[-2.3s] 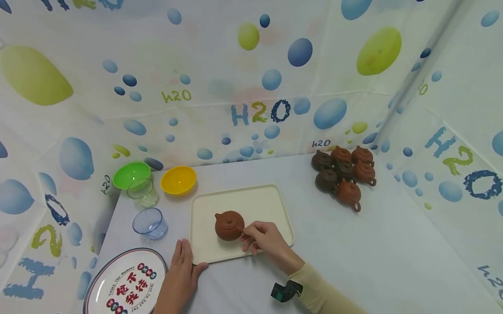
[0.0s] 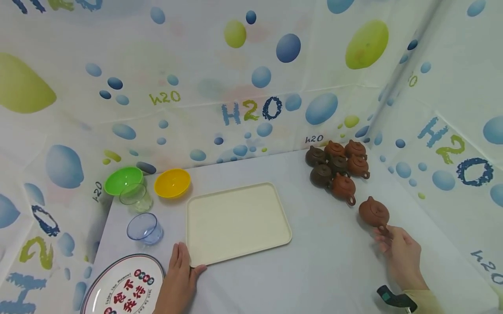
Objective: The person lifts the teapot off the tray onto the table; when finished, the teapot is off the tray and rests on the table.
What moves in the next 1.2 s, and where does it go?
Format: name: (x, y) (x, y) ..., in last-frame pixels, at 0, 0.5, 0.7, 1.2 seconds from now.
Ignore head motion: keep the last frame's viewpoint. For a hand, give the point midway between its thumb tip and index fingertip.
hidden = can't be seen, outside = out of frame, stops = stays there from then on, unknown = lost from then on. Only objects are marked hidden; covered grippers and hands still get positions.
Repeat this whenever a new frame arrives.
reddish-brown clay teapot: (374, 213) (371, 192) (367, 187) hidden
right hand: (380, 225) (375, 202) (372, 197) unknown

